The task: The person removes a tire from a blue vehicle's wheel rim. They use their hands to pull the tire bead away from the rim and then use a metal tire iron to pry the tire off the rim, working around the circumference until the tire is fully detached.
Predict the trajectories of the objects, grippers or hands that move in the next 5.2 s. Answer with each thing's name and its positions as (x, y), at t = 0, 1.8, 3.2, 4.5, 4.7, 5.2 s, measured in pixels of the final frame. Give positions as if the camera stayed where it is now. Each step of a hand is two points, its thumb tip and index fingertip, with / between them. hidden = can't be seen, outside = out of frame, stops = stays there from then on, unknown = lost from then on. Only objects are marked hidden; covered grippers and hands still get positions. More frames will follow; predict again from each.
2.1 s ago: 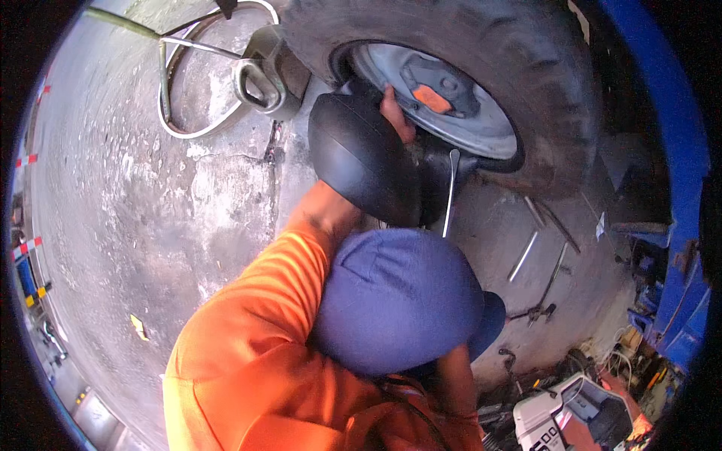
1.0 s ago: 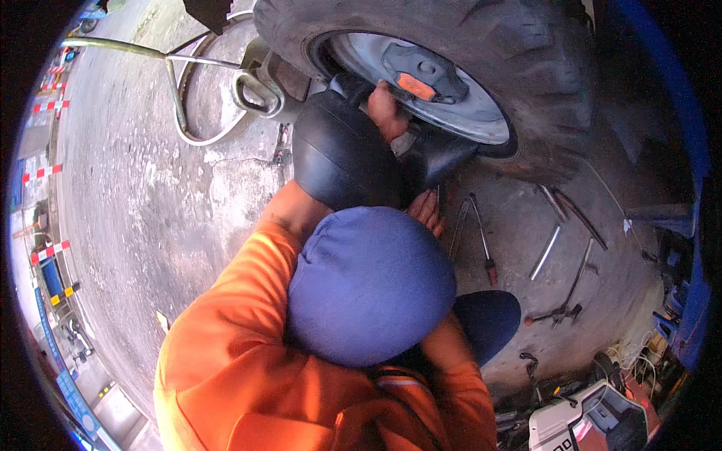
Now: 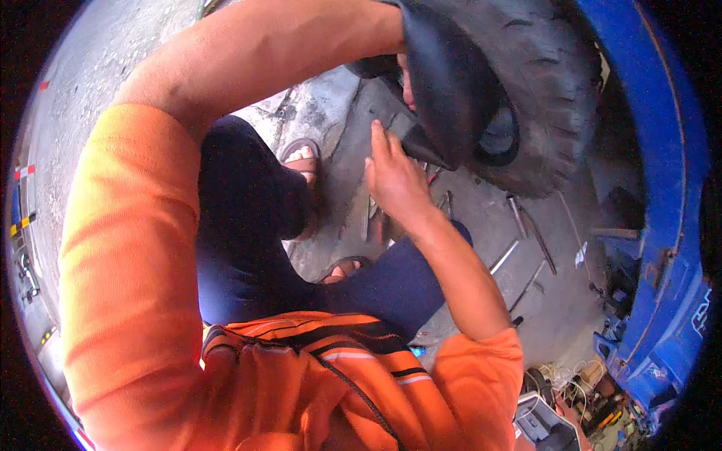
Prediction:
black rubber inner tube: (451, 85) (465, 114) (392, 137) (360, 97) (367, 96) (449, 160)
black treaded tire on gray rim: (519, 85) (536, 73) (475, 86) (493, 89) (486, 92) (495, 71)
left hand: (481, 90)/(486, 78) (421, 157)/(428, 144) (409, 144)/(414, 136) (499, 199)/(503, 185) (513, 178)/(522, 159) (444, 53)/(485, 56)
right hand: (373, 167)/(375, 140) (485, 148)/(482, 124) (427, 160)/(432, 144) (439, 232)/(445, 228) (427, 220)/(431, 204) (424, 173)/(433, 154)

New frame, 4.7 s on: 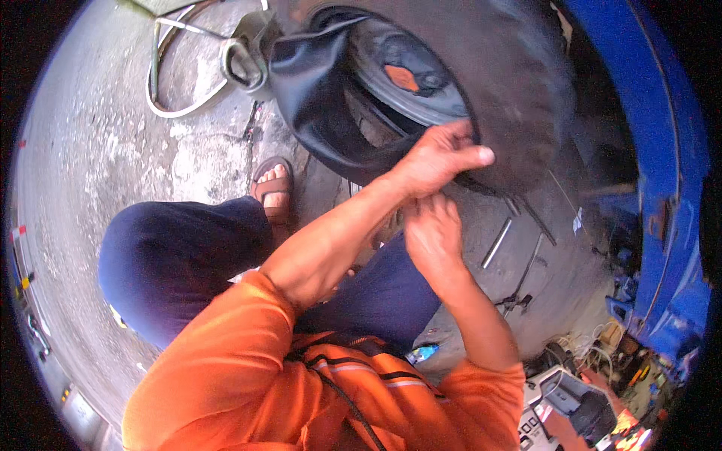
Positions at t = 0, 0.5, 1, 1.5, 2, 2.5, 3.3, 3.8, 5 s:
black rubber inner tube: (318, 101) (396, 139) (398, 156) (327, 95) (340, 89) stops
black treaded tire on gray rim: (446, 73) (461, 50) (428, 57) (447, 64) (452, 62) (450, 61) (451, 61) (427, 37) (438, 19)
left hand: (489, 155)/(495, 134) (386, 40)/(433, 34) (373, 31)/(426, 26) (415, 56)/(460, 59) (336, 14)/(386, 8) (318, 6)/outside (391, 34)/(438, 35) (388, 48)/(445, 55) (403, 9)/(476, 7)
right hand: (410, 216)/(412, 199) (397, 168)/(404, 148) (415, 190)/(439, 187) (393, 185)/(386, 174) (483, 187)/(478, 183) (559, 131)/(538, 112) (558, 148)/(535, 120) (541, 123)/(559, 103) (482, 119)/(560, 88)

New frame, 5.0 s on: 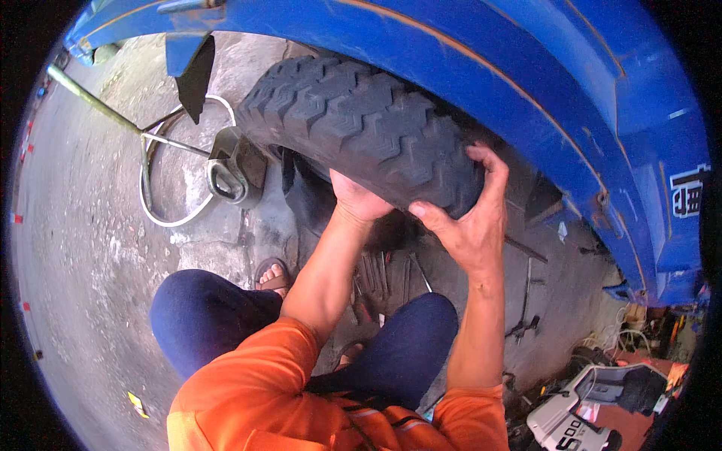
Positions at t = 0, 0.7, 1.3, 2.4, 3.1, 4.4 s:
black treaded tire on gray rim: (367, 130) (372, 136) (366, 133) (368, 132) (371, 155) (397, 150)
left hand: (341, 124)/(397, 100) (348, 125)/(405, 105) (351, 122)/(407, 105) (337, 118)/(388, 94) (402, 156)/(434, 157) (378, 254)/(371, 238)
right hand: (415, 206)/(475, 150) (419, 209)/(463, 170) (418, 209)/(471, 166) (422, 199)/(478, 137) (447, 203)/(484, 148) (476, 252)/(488, 236)

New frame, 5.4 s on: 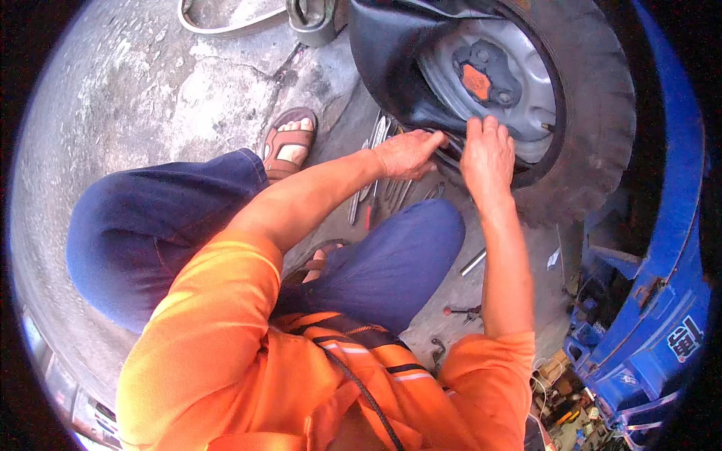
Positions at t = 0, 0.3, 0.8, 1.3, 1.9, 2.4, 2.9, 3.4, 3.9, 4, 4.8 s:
black rubber inner tube: (389, 68) (389, 66) (391, 63) (389, 60) (407, 74) (403, 75) (401, 68) (442, 80) (415, 66) (416, 63) (420, 56)
left hand: (432, 167)/(444, 144) (432, 157)/(439, 131) (427, 160)/(431, 146) (471, 148)/(492, 139) (496, 170)/(486, 165) (507, 201)/(518, 185) (479, 146)/(475, 147) (430, 92)/(423, 89) (412, 117)/(390, 110) (410, 121)/(392, 110) (416, 117)/(430, 111)
right hand: (469, 138)/(475, 134) (450, 178)/(456, 173) (445, 166)/(444, 168) (441, 162)/(443, 164) (433, 156)/(444, 139) (442, 162)/(454, 150) (455, 159)/(458, 164) (448, 167)/(451, 167) (442, 164)/(454, 151) (441, 150)/(457, 129) (434, 148)/(443, 129)

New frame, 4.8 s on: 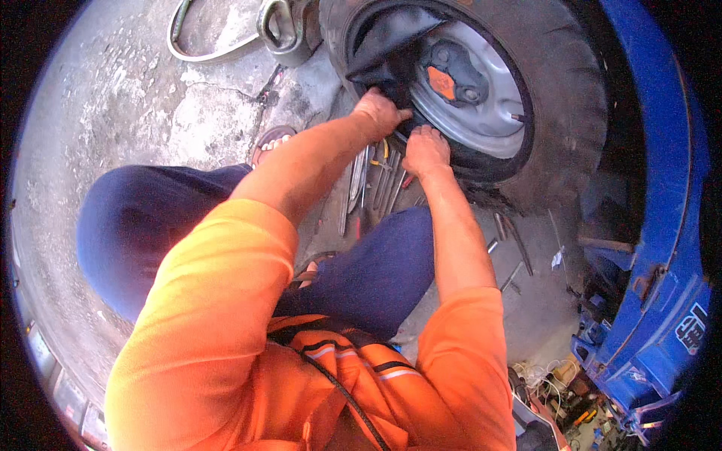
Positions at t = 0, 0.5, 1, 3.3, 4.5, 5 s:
black rubber inner tube: (389, 62) (385, 61) (398, 59) (395, 93) (376, 80) (377, 73)
black treaded tire on gray rim: (472, 88) (466, 84) (468, 85) (465, 73) (452, 73) (454, 81)
left hand: (390, 123)/(404, 115) (383, 121)/(390, 118) (380, 101)/(383, 90) (422, 176)/(439, 152) (364, 129)/(368, 121) (372, 125)/(395, 108)
right hand: (410, 152)/(418, 132) (448, 167)/(459, 160) (420, 148)/(440, 136) (464, 171)/(470, 169) (417, 135)/(420, 133) (402, 125)/(402, 121)

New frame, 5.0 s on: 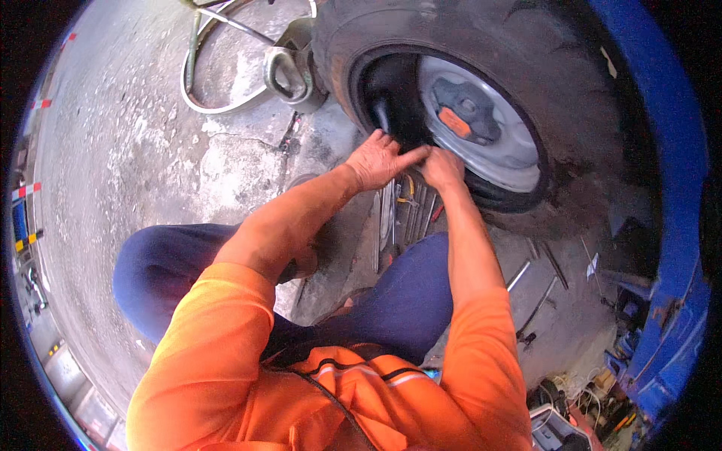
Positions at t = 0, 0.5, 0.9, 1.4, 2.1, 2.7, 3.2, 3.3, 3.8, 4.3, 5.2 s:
black rubber inner tube: (397, 110) (395, 105) (392, 101) (416, 139) (395, 111) (397, 97) (413, 118) (423, 128) (427, 130) (397, 108) (394, 110)
black treaded tire on gray rim: (474, 110) (471, 109) (465, 102) (473, 113) (476, 113) (480, 115) (477, 95) (478, 103) (474, 101) (470, 105) (474, 112)
left hand: (398, 166)/(418, 147) (382, 137)/(378, 133) (378, 138)/(378, 132) (381, 142)/(405, 130) (406, 168)/(425, 152) (423, 152)/(425, 143) (459, 193)/(465, 177) (460, 199)/(467, 178) (405, 152)/(412, 140) (400, 165)/(424, 148) (406, 155)/(422, 134)
right hand: (428, 160)/(428, 156) (452, 187)/(455, 167) (443, 190)/(449, 175) (437, 193)/(445, 181) (440, 185)/(444, 179) (441, 173)/(445, 162) (475, 192)/(478, 189) (485, 200)/(489, 195) (477, 187)/(479, 182) (435, 156)/(435, 154) (444, 183)/(456, 162)

